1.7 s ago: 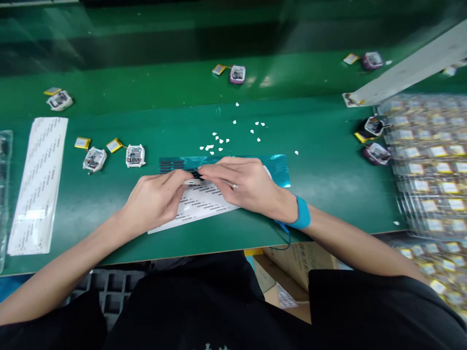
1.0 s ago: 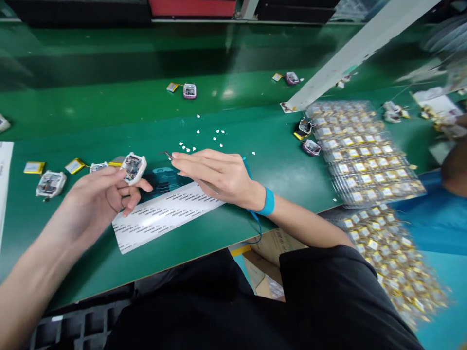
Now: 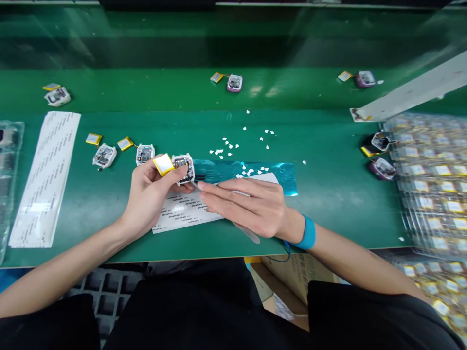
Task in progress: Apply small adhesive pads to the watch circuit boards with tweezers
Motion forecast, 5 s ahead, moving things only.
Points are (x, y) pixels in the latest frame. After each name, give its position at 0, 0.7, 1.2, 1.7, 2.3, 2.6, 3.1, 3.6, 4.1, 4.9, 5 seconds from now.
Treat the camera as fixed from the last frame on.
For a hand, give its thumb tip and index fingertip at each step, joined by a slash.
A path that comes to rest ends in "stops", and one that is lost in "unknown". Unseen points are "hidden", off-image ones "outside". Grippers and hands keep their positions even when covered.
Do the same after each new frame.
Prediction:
metal tweezers: (226, 212) (230, 206) (233, 193) (227, 196) (258, 183) (247, 203) (236, 207) (242, 196) (250, 176) (233, 209) (230, 210)
white watch case with battery: (183, 168) (184, 164) (168, 123) (137, 80) stops
purple watch case with battery: (234, 84) (234, 84) (234, 84) (234, 84) (210, 147) (210, 182) (199, 190) (204, 197) (205, 198) (202, 192) (202, 192)
left hand: (191, 169)/(184, 172) (192, 168)/(183, 163) (164, 120)/(159, 105) (216, 76)/(215, 74) (218, 135)/(207, 125) (213, 183)/(214, 171) (203, 189)/(209, 181) (212, 197)/(217, 191) (220, 198)/(216, 191) (211, 194)/(206, 183) (209, 196)/(204, 186)
right hand: (209, 206)/(202, 198) (217, 201)/(202, 192) (226, 189)/(210, 181) (217, 195)/(209, 185) (251, 175)/(236, 166) (220, 190)/(221, 177) (232, 191)/(213, 189) (226, 188)/(219, 186) (250, 166)/(231, 158) (223, 195)/(211, 186) (222, 196)/(211, 185)

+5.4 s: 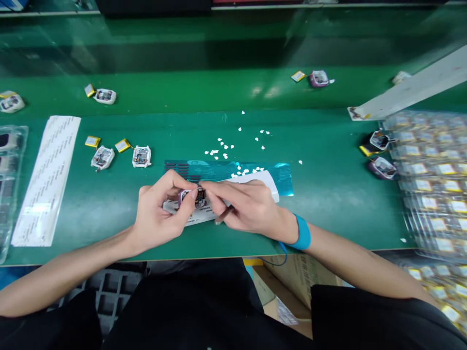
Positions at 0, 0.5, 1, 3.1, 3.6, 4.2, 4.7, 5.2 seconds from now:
metal tweezers: (228, 211) (238, 189) (282, 174) (244, 178) (237, 175) (232, 172) (237, 173) (261, 167)
purple watch case with battery: (191, 197) (200, 200) (216, 214) (202, 201) (178, 170) (187, 171) (204, 191) (170, 146)
left hand: (196, 193)/(193, 195) (204, 200)/(203, 192) (216, 217)/(223, 214) (212, 215)/(216, 186) (183, 168)/(192, 157) (186, 168)/(191, 169) (196, 190)/(207, 185) (172, 152)/(182, 156)
right hand: (212, 197)/(199, 188) (210, 189)/(211, 200) (280, 168)/(268, 194) (226, 177)/(219, 191) unknown

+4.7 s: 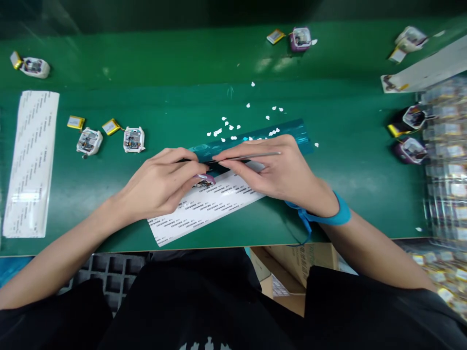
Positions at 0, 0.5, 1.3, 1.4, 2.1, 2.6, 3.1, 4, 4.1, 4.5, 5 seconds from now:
metal tweezers: (244, 157) (277, 149) (233, 204) (231, 207) (235, 207) (224, 184) (216, 164) (243, 166) (229, 167) (245, 168) (233, 202)
purple watch case with battery: (205, 180) (160, 124) (176, 152) (179, 155) (181, 154) (146, 87) (85, 72) stops
purple watch case with battery: (301, 39) (301, 39) (301, 39) (301, 39) (301, 39) (301, 39) (301, 39) (261, 35) (261, 44) (221, 87) (180, 191)
left hand: (196, 178)/(208, 172) (165, 133)/(178, 137) (187, 152)/(168, 161) (189, 155)/(171, 165) (189, 153)/(178, 149) (162, 94)/(144, 76) (186, 234)/(200, 217) (260, 44)/(256, 39) (262, 51)/(256, 40) (225, 78)/(214, 67) (197, 180)/(199, 171)
right hand: (224, 162)/(211, 167) (248, 142)/(233, 135) (221, 193)/(203, 185) (218, 194)/(201, 186) (223, 195)/(198, 188) (225, 174)/(202, 168) (214, 170)/(202, 165) (230, 152)/(221, 133) (223, 157)/(218, 143) (252, 157)/(233, 149) (216, 185)/(203, 180)

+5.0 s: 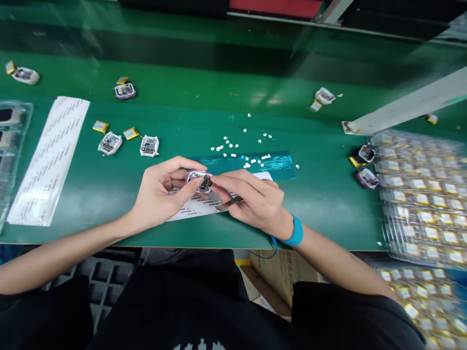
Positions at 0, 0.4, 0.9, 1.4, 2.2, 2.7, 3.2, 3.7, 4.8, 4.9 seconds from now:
metal tweezers: (232, 201) (228, 192) (226, 205) (226, 195) (212, 211) (240, 176) (281, 172) (275, 175) (240, 161) (239, 162)
purple watch case with battery: (200, 182) (194, 183) (200, 190) (196, 184) (193, 185) (204, 193) (212, 202) (217, 196) (198, 177) (199, 177)
left hand: (206, 181)/(207, 174) (204, 186)/(203, 178) (209, 196)/(215, 190) (205, 192)/(206, 181) (201, 190)/(198, 189) (210, 200)/(216, 196) (206, 204)/(217, 202) (208, 200)/(218, 200) (205, 193)/(215, 168) (207, 195)/(215, 170)
right hand: (219, 187)/(209, 182) (226, 183)/(208, 184) (226, 188)/(210, 184) (223, 180)/(210, 168) (217, 195)/(201, 181) (220, 177)/(221, 190) (273, 166)/(262, 184) (268, 170)/(259, 184) (233, 155)/(220, 167) (230, 157)/(219, 169)

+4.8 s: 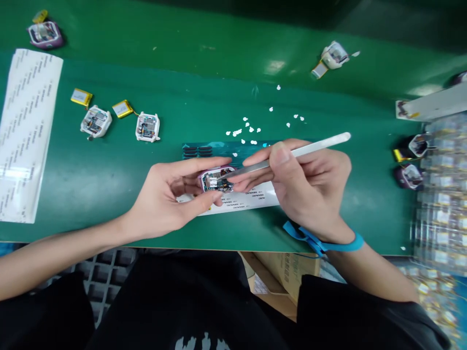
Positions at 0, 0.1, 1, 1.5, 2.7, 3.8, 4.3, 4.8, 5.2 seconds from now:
metal tweezers: (283, 158) (281, 160) (276, 163) (277, 169) (275, 182) (250, 210) (243, 214) (253, 216) (259, 212)
purple watch case with battery: (217, 181) (219, 181) (220, 181) (216, 183) (223, 186) (198, 150) (197, 148) (198, 151) (201, 154)
left hand: (221, 195)/(237, 164) (222, 197)/(236, 166) (214, 193)/(235, 170) (209, 186)/(231, 171) (211, 182)/(222, 182) (203, 153)/(179, 158) (204, 153)/(178, 161) (203, 155)/(179, 165) (208, 158)/(186, 167)
right hand: (269, 148)/(249, 165) (264, 151)/(247, 168) (256, 156)/(239, 170) (256, 165)/(238, 173) (263, 170)/(246, 171) (233, 203)/(223, 200) (229, 207)/(220, 200) (233, 208)/(223, 207) (239, 200)/(229, 195)

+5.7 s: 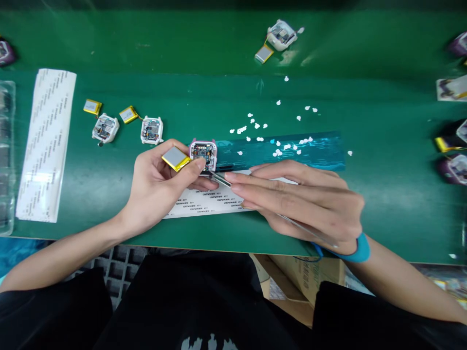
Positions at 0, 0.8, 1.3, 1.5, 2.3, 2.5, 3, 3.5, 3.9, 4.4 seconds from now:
metal tweezers: (271, 210) (285, 201) (295, 190) (309, 185) (285, 199) (266, 200) (322, 198) (280, 208) (267, 215) (273, 205)
purple watch case with battery: (204, 157) (207, 167) (209, 161) (205, 158) (131, 39) (127, 41) (114, 45) stops
white watch case with battery: (281, 35) (281, 35) (281, 35) (281, 35) (281, 35) (281, 35) (259, 4) (240, 180) (230, 183) (224, 182)
left hand: (210, 159)/(193, 163) (213, 171)/(194, 179) (212, 167)/(206, 161) (211, 162)/(206, 159) (139, 27)/(136, 34) outside/(198, 6) (256, 12)/(250, 14) (242, 173)/(255, 163) (233, 177)/(244, 167) (237, 178)/(238, 174)
right hand: (248, 196)/(229, 200) (248, 193)/(235, 191) (253, 186)/(236, 182) (263, 180)/(246, 173) (271, 182)/(249, 182) (257, 195)/(242, 190) (298, 168)/(278, 148) (252, 179)/(248, 174) (257, 184)/(237, 181) (253, 178)/(242, 181)

